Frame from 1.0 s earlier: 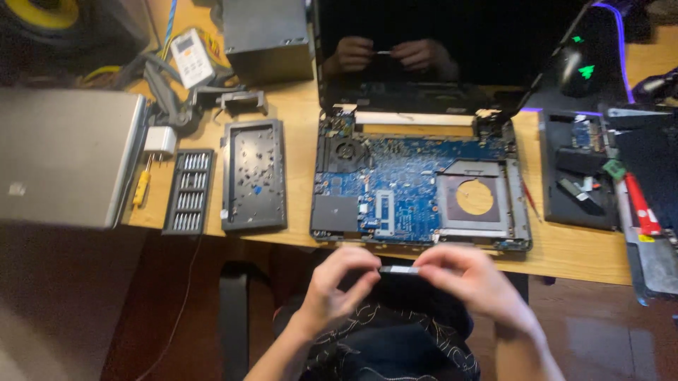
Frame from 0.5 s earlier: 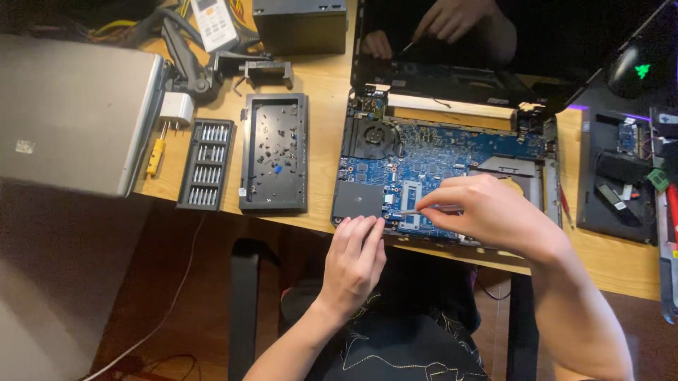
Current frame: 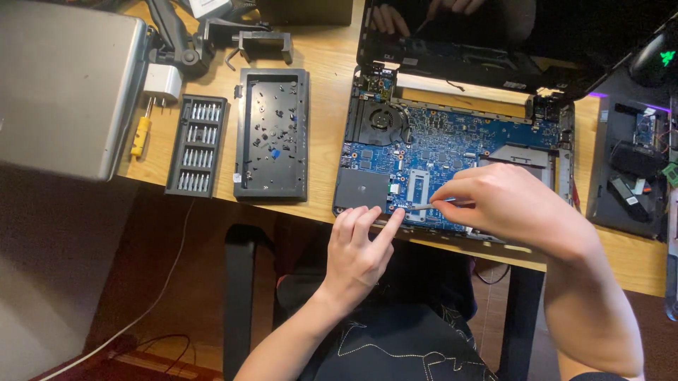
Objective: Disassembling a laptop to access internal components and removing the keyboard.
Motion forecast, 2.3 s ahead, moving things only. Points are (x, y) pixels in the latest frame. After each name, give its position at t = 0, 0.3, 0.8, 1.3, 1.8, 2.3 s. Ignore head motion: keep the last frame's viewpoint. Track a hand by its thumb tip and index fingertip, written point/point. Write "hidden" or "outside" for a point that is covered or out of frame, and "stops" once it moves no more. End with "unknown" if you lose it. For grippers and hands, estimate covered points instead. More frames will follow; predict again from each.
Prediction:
right hand: (438, 212)/(435, 201) (441, 210)/(437, 198) (431, 208)/(432, 200) (416, 204)/(419, 194) (406, 193)/(421, 185) (405, 201)/(418, 192)

